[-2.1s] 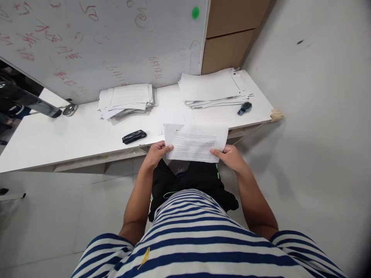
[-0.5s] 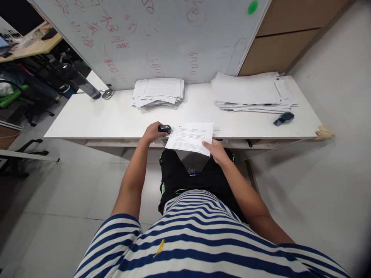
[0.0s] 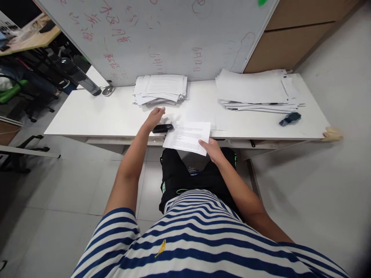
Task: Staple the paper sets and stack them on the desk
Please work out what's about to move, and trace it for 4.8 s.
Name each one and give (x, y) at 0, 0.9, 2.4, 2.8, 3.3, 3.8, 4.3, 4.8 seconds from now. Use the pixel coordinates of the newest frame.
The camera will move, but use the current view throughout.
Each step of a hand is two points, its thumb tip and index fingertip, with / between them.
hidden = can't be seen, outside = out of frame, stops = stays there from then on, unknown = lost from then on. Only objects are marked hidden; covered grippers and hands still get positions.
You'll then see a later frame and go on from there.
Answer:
paper set with printed text: (188, 137) hidden (209, 114) stops
paper set with printed text: hidden hidden (165, 84) (165, 84) (165, 84) (166, 84) (167, 83) (215, 112)
left hand: (166, 110)/(166, 114) (167, 125)/(167, 127) (166, 121)/(165, 122) (178, 96)/(176, 88) (180, 94)/(180, 94) (181, 97)/(180, 93) (176, 87)/(176, 89) (219, 124)/(218, 124)

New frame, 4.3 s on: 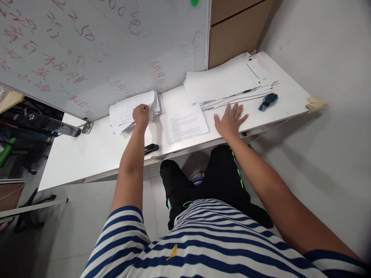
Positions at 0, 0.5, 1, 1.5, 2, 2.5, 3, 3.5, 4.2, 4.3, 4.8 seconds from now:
paper set with printed text: (139, 104) (189, 124) (209, 142) (210, 150) (205, 149) (181, 129) (183, 132) (196, 153) (182, 154) stops
left hand: (148, 107)/(149, 108) (195, 138)/(196, 136) (195, 155)/(189, 145) (188, 155)/(187, 155) (185, 159)/(186, 157) (170, 139)/(166, 133) (171, 144)/(165, 137) (153, 153)/(148, 147) (156, 156)/(150, 150) (156, 157)/(150, 151) (147, 144)/(146, 143)
right hand: (216, 116)/(230, 104) (217, 121)/(212, 116) (220, 149)/(216, 144) (224, 153)/(219, 148) (219, 153)/(219, 149) (196, 131)/(197, 123) (197, 137)/(199, 129) (208, 160)/(208, 152) (193, 161)/(194, 155) (192, 161)/(192, 155) (191, 158)/(189, 151)

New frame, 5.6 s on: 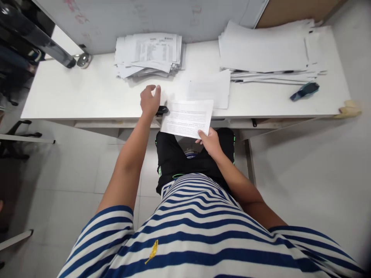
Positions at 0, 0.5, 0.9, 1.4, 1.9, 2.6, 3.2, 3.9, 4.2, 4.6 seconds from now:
black stapler: (160, 110) (159, 107) (158, 106) (160, 107) (161, 107) (152, 100) (150, 94) stops
paper set with printed text: (187, 118) (206, 108) (212, 115) (201, 93) stops
left hand: (159, 88)/(156, 88) (163, 106)/(157, 103) (163, 104)/(156, 103) (164, 104)/(157, 104) (164, 105)/(157, 104) (153, 89)/(151, 93) (175, 63)/(175, 57) (183, 58)/(175, 58) (175, 58)/(171, 54) (162, 50)/(158, 51)
right hand: (197, 129)/(197, 128) (231, 118)/(227, 117) (232, 127)/(231, 129) (217, 100)/(220, 95) (217, 102)/(216, 103) (237, 92)/(254, 79) (237, 90)/(254, 79) stops

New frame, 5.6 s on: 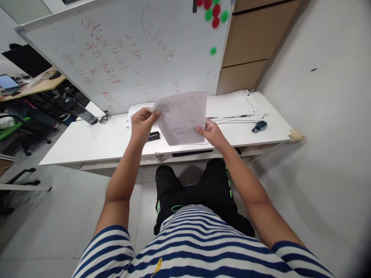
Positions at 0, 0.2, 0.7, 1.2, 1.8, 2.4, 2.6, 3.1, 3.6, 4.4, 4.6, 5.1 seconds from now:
black stapler: (152, 137) (152, 137) (152, 137) (152, 137) (152, 137) (152, 137) (153, 137) (153, 143) stops
paper set with small diagrams: (182, 118) (181, 124) (184, 133) (182, 129) (181, 127) (210, 144) (214, 151) (188, 154) (176, 153) stops
left hand: (160, 112)/(156, 114) (162, 125)/(163, 121) (175, 133)/(176, 131) (177, 141)/(175, 136) (178, 145)/(175, 138) (164, 139)/(163, 134) (154, 135)/(152, 131) (155, 145)/(152, 139) (154, 146)/(153, 141) (159, 128)/(159, 132) (162, 129)/(160, 131) (163, 130)/(161, 132)
right hand: (197, 128)/(194, 118) (192, 126)/(191, 127) (189, 132)/(190, 130) (186, 140)/(189, 133) (192, 140)/(200, 129) (216, 156)/(216, 154) (223, 161)/(224, 158) (200, 159)/(200, 157) (188, 155)/(186, 154) (182, 154)/(182, 153) (182, 154)/(183, 153) (182, 157)/(181, 159)

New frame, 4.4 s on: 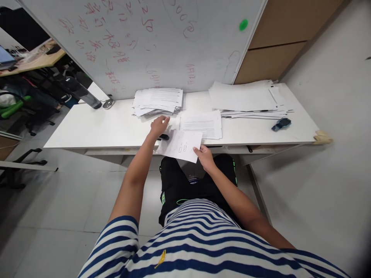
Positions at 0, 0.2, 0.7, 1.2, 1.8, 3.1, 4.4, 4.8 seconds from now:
paper set with small diagrams: (182, 144) (182, 145) (182, 146) (190, 140) (216, 146) (193, 133) stops
left hand: (168, 117)/(168, 121) (171, 118)/(169, 120) (172, 119)/(169, 121) (159, 132)/(158, 133) (156, 130)/(156, 132) (156, 130)/(157, 133) (170, 106)/(167, 101) (172, 103)/(168, 101)
right hand: (193, 147)/(193, 146) (193, 147)/(193, 147) (192, 151)/(191, 152) (204, 144)/(202, 143) (231, 153)/(230, 151) (209, 133)/(214, 128) (230, 122)/(228, 124) (229, 122)/(227, 124)

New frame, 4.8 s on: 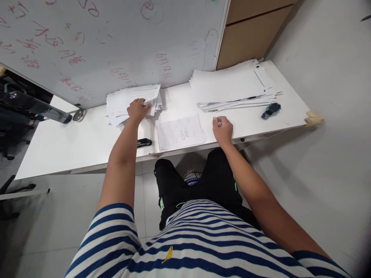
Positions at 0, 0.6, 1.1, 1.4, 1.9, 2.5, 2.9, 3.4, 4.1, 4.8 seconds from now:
fanned set of printed sheets: (139, 99) (138, 86) (129, 74) (157, 76) (166, 116) (157, 134) (141, 158) (144, 165) (164, 125) (174, 116)
single densely printed sheet: hidden hidden (142, 82) (180, 114) (197, 141) (188, 143) (167, 108) (129, 106) stops
left hand: (150, 105)/(146, 103) (139, 99)/(138, 106) (137, 92)/(131, 100) (152, 119)/(146, 118) (164, 142)/(166, 137) (161, 151)/(163, 148) (127, 174)/(130, 171) (126, 180)/(131, 177) (156, 154)/(148, 145) (165, 124)/(160, 120)
right hand: (215, 118)/(214, 120) (214, 118)/(214, 120) (213, 118)/(213, 120) (210, 125)/(211, 110) (220, 139)/(227, 147) (207, 139)/(207, 143) (179, 106)/(187, 119) (134, 110)/(133, 111) (182, 141)/(185, 136) (186, 127)/(189, 120)

